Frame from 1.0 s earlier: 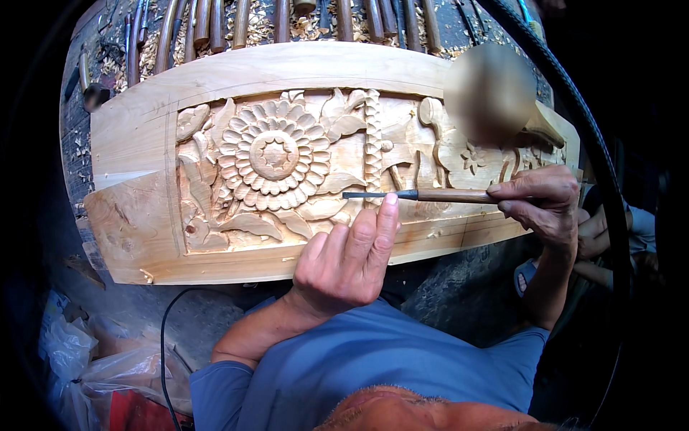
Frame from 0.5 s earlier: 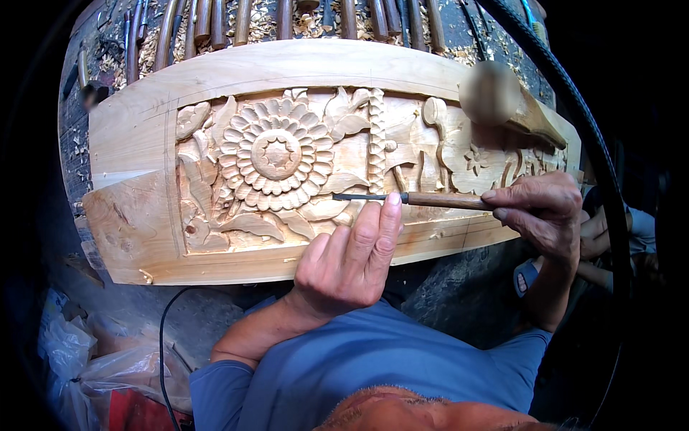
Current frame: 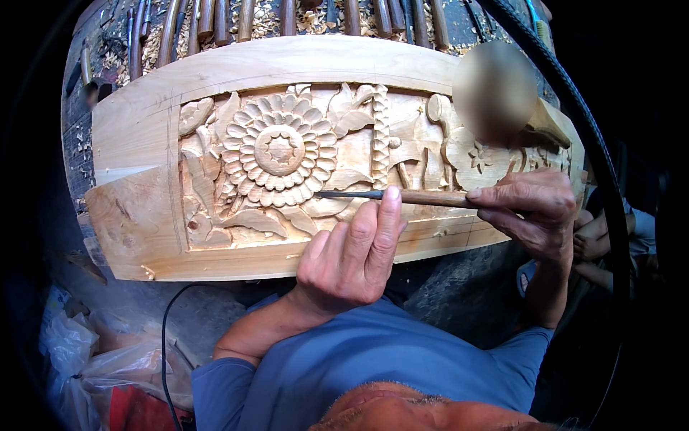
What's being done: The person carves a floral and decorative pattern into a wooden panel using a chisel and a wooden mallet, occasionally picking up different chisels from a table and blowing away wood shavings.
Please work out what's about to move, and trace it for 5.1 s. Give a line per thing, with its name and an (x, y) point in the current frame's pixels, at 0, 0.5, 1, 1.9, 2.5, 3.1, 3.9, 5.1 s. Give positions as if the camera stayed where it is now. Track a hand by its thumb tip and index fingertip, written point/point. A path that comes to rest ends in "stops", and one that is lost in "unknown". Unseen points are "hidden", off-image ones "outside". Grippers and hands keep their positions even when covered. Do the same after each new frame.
wooden-handled narrow chisel: (423, 197) (442, 223) (452, 226) (440, 169) (475, 122) (466, 139) (575, 103) (542, 105)
left hand: (388, 216)/(389, 187) (387, 236)/(402, 210) (396, 223)/(397, 195) (371, 284)/(380, 285) (364, 335)/(364, 344) unknown
right hand: (479, 212)/(471, 193) (508, 235)/(501, 208) (495, 253)/(486, 219) (464, 179)/(447, 160) (487, 122)/(469, 107) (485, 145)/(471, 123) (561, 83)/(536, 53) (608, 93)/(605, 69)

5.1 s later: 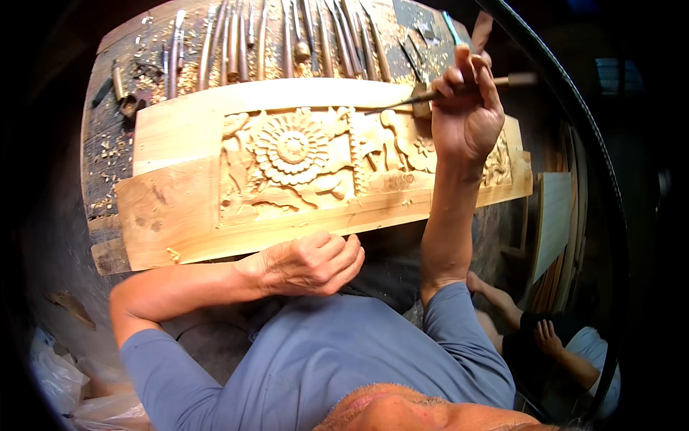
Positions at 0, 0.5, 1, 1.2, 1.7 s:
wooden-handled narrow chisel: (444, 93) (395, 142) (385, 145) (386, 145) (381, 141)
right hand: (484, 68)/(475, 55) (445, 96)/(427, 124) (438, 93)/(417, 129) (441, 96)/(417, 131) (431, 91)/(406, 125)

